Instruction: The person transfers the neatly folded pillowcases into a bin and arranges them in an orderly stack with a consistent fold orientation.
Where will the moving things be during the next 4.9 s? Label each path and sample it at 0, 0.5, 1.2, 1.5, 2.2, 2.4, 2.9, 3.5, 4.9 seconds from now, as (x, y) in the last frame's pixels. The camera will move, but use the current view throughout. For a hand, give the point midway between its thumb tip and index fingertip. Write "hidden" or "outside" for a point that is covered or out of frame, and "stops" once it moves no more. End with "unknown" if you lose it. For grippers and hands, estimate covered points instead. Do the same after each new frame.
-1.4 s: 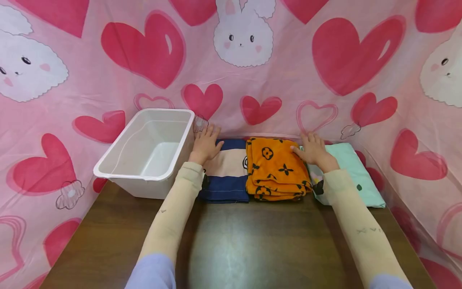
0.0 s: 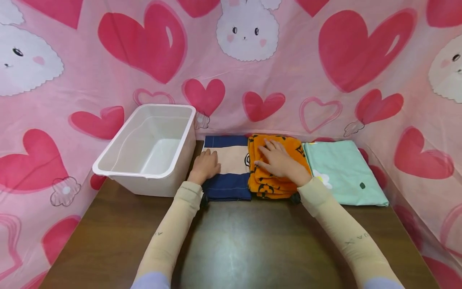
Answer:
left hand: (216, 162) (212, 161) (206, 165) (206, 165) (205, 164) (204, 164) (205, 164) (205, 164) (204, 160)
right hand: (257, 155) (246, 160) unknown

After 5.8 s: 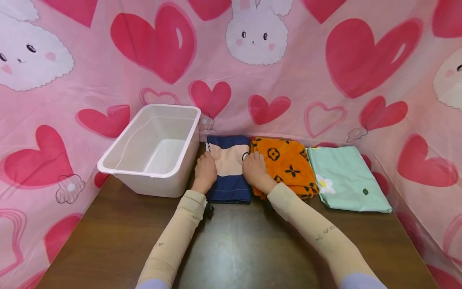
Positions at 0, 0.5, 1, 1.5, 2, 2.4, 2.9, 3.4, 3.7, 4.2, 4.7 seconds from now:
navy and peach folded pillowcase: (229, 167) (230, 164) (232, 162) (233, 159) (235, 159) (237, 159) (238, 156) (240, 155) (239, 154) stops
left hand: (209, 161) (210, 157) (211, 156) (213, 154) (214, 153) (215, 153) (216, 149) (216, 148) (216, 145) (215, 145) (213, 140)
right hand: (248, 164) (248, 160) (250, 160) (251, 155) (255, 154) (257, 154) (259, 153) (261, 152) stops

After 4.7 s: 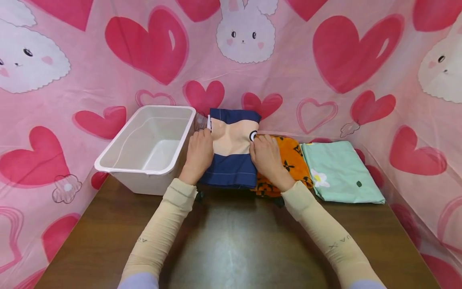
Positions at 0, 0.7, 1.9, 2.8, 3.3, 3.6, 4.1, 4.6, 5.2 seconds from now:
navy and peach folded pillowcase: (232, 148) (227, 144) (223, 142) (219, 139) (217, 137) (215, 135) (212, 131) (208, 129) (207, 129)
left hand: (207, 137) (202, 133) (202, 128) (198, 124) (194, 123) (192, 121) (189, 116) (185, 113) (184, 113)
right hand: (254, 145) (251, 141) (242, 138) (238, 134) (236, 132) (234, 130) (230, 125) (226, 122) (223, 121)

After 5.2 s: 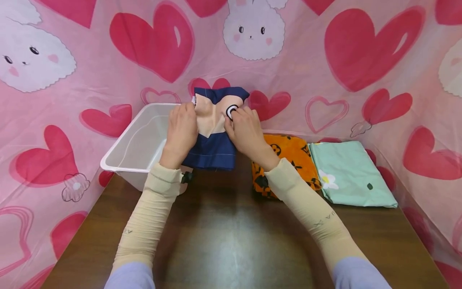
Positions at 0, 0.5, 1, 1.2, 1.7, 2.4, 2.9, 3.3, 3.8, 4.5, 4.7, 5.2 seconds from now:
navy and peach folded pillowcase: (212, 128) (208, 127) (206, 124) (204, 123) (198, 124) (189, 124) (183, 122) (176, 119) (168, 116) (161, 116) (159, 118) (157, 120)
left hand: (189, 112) (185, 111) (182, 107) (179, 106) (172, 106) (161, 105) (154, 104) (147, 100) (138, 96) (130, 97) (129, 99) (127, 100)
right hand: (229, 121) (225, 120) (222, 117) (220, 116) (216, 116) (208, 116) (202, 116) (196, 115) (187, 114) (179, 115) (179, 117) (178, 119)

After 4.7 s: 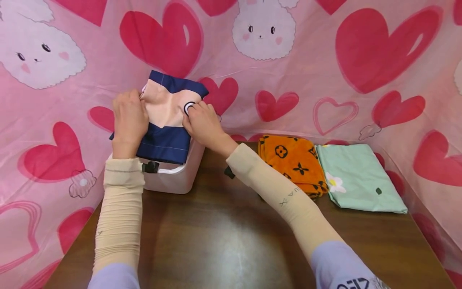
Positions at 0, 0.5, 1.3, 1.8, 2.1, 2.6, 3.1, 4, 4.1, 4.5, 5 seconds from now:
navy and peach folded pillowcase: (167, 117) (163, 119) (155, 129) (158, 131) (157, 132) (198, 154) stops
left hand: (137, 97) (135, 98) (131, 110) (132, 113) (130, 113) (133, 119) (139, 119) (159, 124) (163, 124) (177, 127) (193, 130)
right hand: (186, 116) (185, 119) (182, 124) (181, 126) (179, 128) (182, 132) (185, 132) (194, 134) (196, 132) (203, 133) (214, 136)

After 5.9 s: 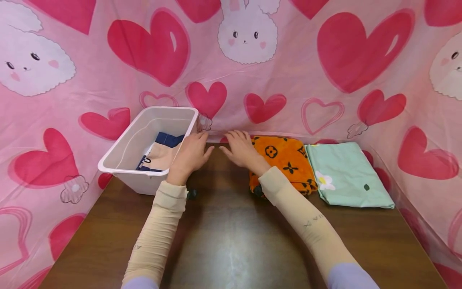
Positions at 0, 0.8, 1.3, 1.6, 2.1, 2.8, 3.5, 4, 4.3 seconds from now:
left hand: (210, 142) (229, 153) (242, 159) (250, 163) (257, 163) (258, 163) (256, 168) stops
right hand: (222, 142) (243, 147) (260, 147) (269, 148) (284, 150) (295, 152) (302, 160) (299, 163) (298, 168)

